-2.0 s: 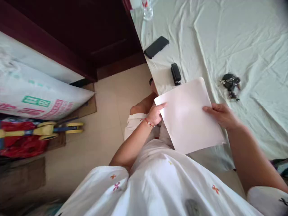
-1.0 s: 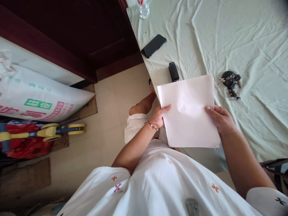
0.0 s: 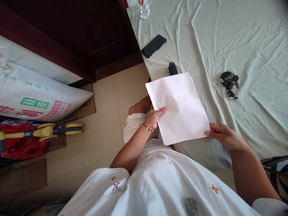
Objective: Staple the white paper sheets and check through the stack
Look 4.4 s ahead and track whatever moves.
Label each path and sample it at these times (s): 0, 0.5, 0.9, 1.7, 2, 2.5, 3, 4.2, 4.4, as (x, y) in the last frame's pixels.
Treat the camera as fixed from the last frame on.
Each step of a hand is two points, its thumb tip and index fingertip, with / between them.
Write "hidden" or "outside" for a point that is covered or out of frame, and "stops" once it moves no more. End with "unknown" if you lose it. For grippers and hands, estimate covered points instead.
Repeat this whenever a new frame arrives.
stack of white paper sheets: (178, 109) (184, 113) (191, 118) (189, 119) (191, 115) (199, 110) (200, 104) (201, 107) (199, 116)
left hand: (167, 108)/(166, 104) (172, 113)/(172, 107) (176, 117)/(177, 113) (169, 101)/(168, 107) (172, 95)/(167, 102) (172, 91)/(169, 92) (172, 84)/(169, 80) (174, 81)/(181, 76) (172, 84)/(176, 75)
right hand: (206, 133)/(202, 131) (204, 112)/(199, 111) (211, 110)/(207, 115) (205, 108)/(202, 109) (206, 102)/(204, 104) (210, 95)/(209, 97) (211, 89)/(209, 89) (212, 92)/(211, 93) (208, 100)/(208, 101)

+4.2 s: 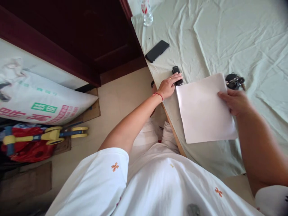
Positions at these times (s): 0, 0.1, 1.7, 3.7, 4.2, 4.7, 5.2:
stack of white paper sheets: (207, 110) (204, 119) (195, 122) (196, 117) (200, 117) (201, 116) (202, 114)
black stapler: (177, 76) (176, 78) (171, 78) (175, 76) stops
left hand: (178, 85)/(185, 80) (177, 87)/(180, 79) (172, 76)/(170, 76) (181, 114)/(178, 120) (184, 113)/(183, 116) (181, 114)/(179, 117) (175, 112)/(172, 108)
right hand: (217, 95)/(216, 96) (214, 103)/(213, 105) (209, 106)/(214, 114) (214, 100)/(215, 98) (217, 100)/(219, 99) (217, 100)/(221, 99) (219, 98)/(219, 94)

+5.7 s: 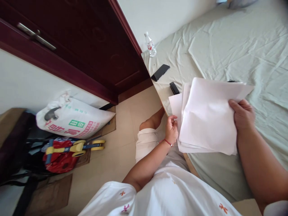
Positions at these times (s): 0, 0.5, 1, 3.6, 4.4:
stack of white paper sheets: (208, 117) (212, 120) (205, 122) (217, 125) (205, 122)
left hand: (177, 121)/(177, 118) (180, 120)/(182, 117) (180, 119)/(180, 122) (183, 123)/(186, 119) (182, 119)/(179, 124)
right hand: (228, 102)/(230, 100) (226, 103)/(226, 99) (219, 104)/(218, 102) (236, 101)/(238, 102) (220, 104)/(219, 101)

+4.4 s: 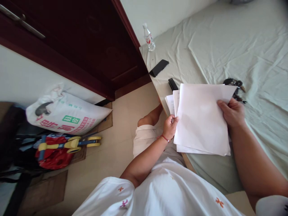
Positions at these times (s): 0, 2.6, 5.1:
stack of white paper sheets: (202, 119) (211, 122) (202, 125)
left hand: (180, 116)/(177, 121) (178, 117)/(181, 115) (180, 117)/(177, 121)
right hand: (217, 102)/(217, 99) (234, 98)/(234, 103) unknown

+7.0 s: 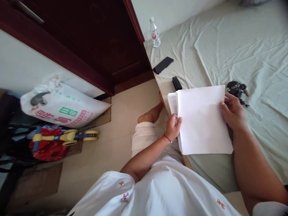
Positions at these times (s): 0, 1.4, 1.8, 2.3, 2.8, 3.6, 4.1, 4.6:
stack of white paper sheets: (203, 120) (208, 114) (203, 117) (207, 115) (205, 120) (210, 122) (212, 120) (213, 119)
right hand: (219, 104)/(223, 95) (229, 103)/(231, 102) (220, 103)/(221, 103) (230, 103)/(233, 104) (222, 106)/(226, 102) unknown

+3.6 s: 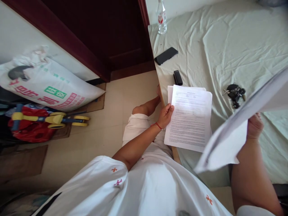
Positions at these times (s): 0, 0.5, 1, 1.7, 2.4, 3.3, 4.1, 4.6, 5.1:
left hand: (174, 106)/(170, 113) (180, 111)/(176, 105) unknown

